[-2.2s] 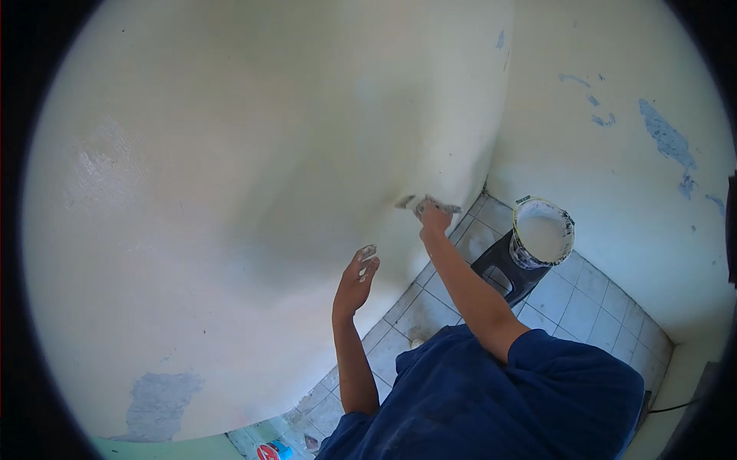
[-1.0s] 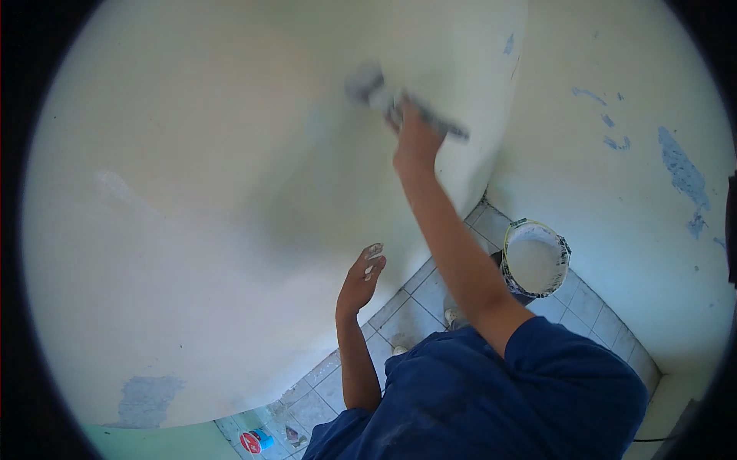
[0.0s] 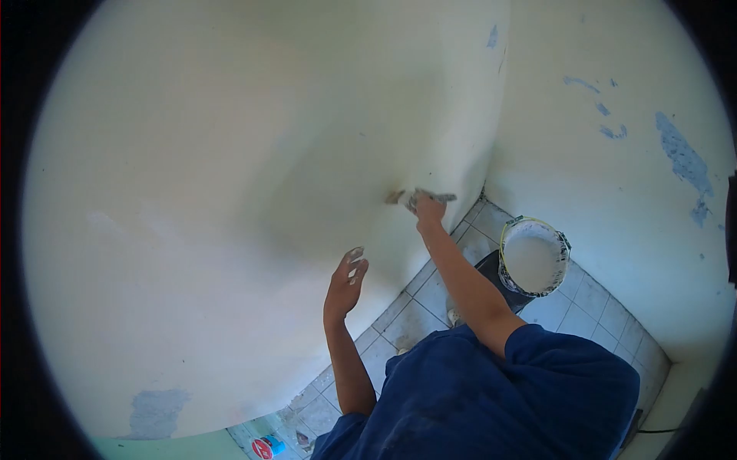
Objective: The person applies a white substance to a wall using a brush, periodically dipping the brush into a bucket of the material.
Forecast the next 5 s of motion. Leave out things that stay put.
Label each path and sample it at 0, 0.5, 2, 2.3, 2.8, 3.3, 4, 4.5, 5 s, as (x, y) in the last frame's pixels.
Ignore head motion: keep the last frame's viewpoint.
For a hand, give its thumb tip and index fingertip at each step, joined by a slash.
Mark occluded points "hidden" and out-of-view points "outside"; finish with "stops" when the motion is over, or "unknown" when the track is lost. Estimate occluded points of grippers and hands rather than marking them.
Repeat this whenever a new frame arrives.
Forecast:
paint brush: (417, 199) (411, 136) (257, 178) (361, 271) (207, 180) (257, 213) (224, 307) (132, 223) (180, 166)
left hand: (365, 261)/(360, 250) (354, 258)/(355, 253) (306, 308)/(307, 302) (300, 318)/(303, 311) (304, 316)/(306, 309) (304, 318)/(305, 310) (271, 323)/(271, 310) (288, 309)/(286, 295) (299, 303)/(294, 293)
right hand: (414, 184)/(425, 181) (414, 130)/(424, 129) (259, 183)/(282, 165) (353, 257)/(360, 253) (207, 186)/(230, 162) (248, 211)/(262, 194) (231, 303)/(219, 311) (161, 238)/(148, 242) (196, 179)/(183, 188)

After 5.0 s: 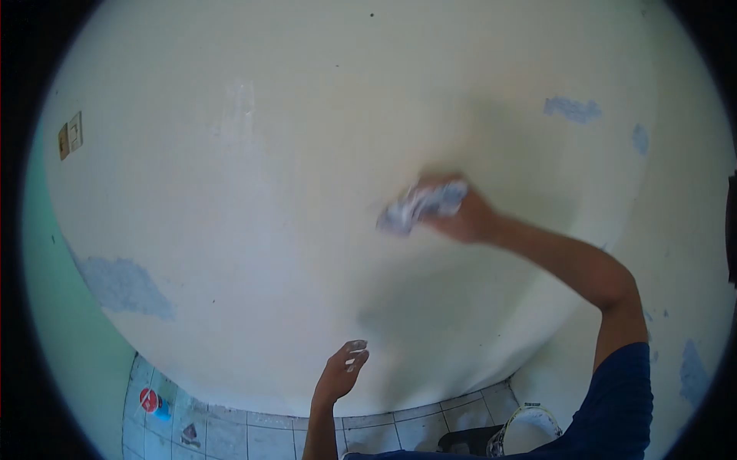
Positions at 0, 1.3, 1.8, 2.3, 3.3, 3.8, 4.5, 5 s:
paint brush: (419, 205) (358, 280) (366, 301) (507, 210) (454, 362) (549, 443) (532, 443) (535, 445)
left hand: (366, 354)/(364, 345) (355, 371)/(348, 362) (356, 377)/(350, 368) (400, 372)/(391, 362) (406, 371)/(404, 365) (483, 390)/(482, 387) (510, 436)/(516, 422) (508, 436)/(511, 423)
right hand: (419, 222)/(410, 218) (360, 284)/(356, 284) (376, 307)/(370, 305) (487, 213)/(482, 203) (459, 372)/(454, 368) (547, 442)/(551, 441) (529, 441)/(531, 440) (536, 445)/(538, 445)

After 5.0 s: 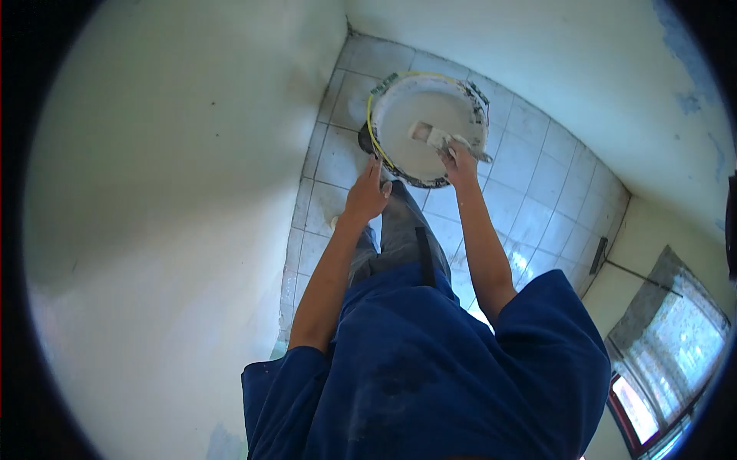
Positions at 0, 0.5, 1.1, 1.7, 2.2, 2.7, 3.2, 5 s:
paint brush: (447, 141) (390, 112) (210, 169) (55, 221) hidden (197, 142) hidden (241, 214)
left hand: (388, 184)/(377, 159) (256, 242)/(246, 228) (212, 316)/(205, 300) (195, 315)/(185, 295) (193, 327)/(183, 307) (199, 330)/(186, 310) (209, 323)/(195, 302) unknown
right hand: (448, 143)/(452, 138) (393, 123)/(394, 108) (195, 161)/(204, 148) (49, 229)/(58, 182) unknown

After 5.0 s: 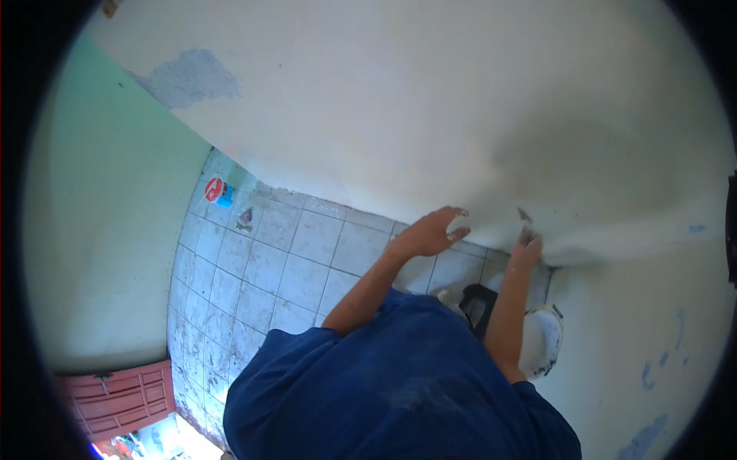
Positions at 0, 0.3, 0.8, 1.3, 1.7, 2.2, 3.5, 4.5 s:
paint brush: (526, 231) (536, 322) (549, 378) (531, 351) (534, 350) (557, 348) (457, 214) (528, 197)
right hand: (528, 232)/(535, 236) (534, 320)/(537, 322) (547, 376)/(550, 375) (530, 348)/(535, 349) (534, 350)/(536, 350) (558, 347)/(557, 343) (461, 202)/(467, 205) (530, 194)/(536, 198)

